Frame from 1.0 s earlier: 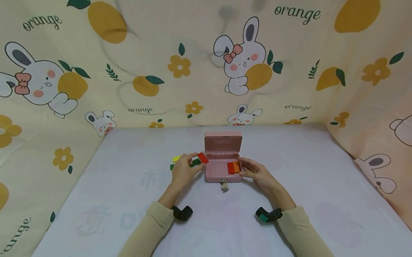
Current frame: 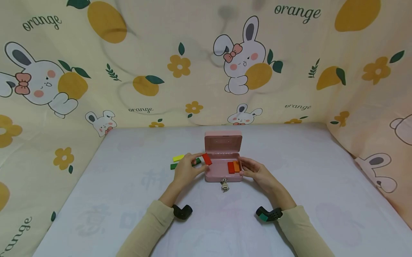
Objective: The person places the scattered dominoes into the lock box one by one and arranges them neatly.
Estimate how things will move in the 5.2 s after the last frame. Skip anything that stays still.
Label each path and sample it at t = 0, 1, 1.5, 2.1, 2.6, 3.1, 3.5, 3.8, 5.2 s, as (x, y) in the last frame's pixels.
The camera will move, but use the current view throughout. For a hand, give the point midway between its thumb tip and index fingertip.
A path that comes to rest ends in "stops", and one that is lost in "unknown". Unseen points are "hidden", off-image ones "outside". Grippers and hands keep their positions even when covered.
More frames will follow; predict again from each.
red domino: (207, 159) (213, 161) (217, 162) (221, 163) (225, 165) stops
left hand: (211, 160) (216, 161) (220, 163) (224, 164) (228, 165) stops

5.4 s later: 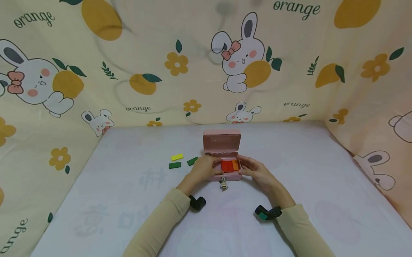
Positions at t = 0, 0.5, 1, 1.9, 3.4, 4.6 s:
left hand: (228, 166) (227, 166) (227, 166) (227, 165) (211, 163) (198, 160)

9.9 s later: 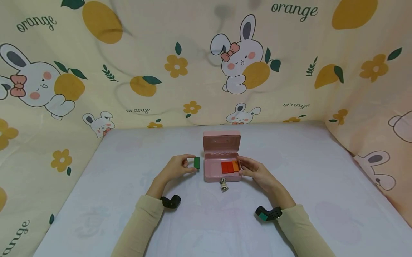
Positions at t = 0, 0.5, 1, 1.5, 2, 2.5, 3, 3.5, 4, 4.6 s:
green domino: (197, 163) (198, 163) (199, 163) (200, 163) (202, 164) (204, 164) (206, 164) (210, 164) (212, 163) (215, 164)
left hand: (200, 164) (201, 164) (202, 164) (203, 165) (205, 165) (208, 165) (211, 165) (213, 165) (216, 164) (218, 164)

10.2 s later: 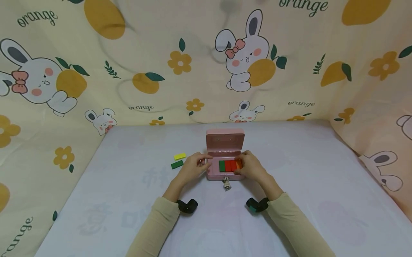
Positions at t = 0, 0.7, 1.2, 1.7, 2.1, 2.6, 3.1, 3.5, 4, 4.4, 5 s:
left hand: (216, 161) (215, 162) (214, 161) (208, 156) (201, 155) (194, 156) (187, 158) (184, 160) (181, 163) stops

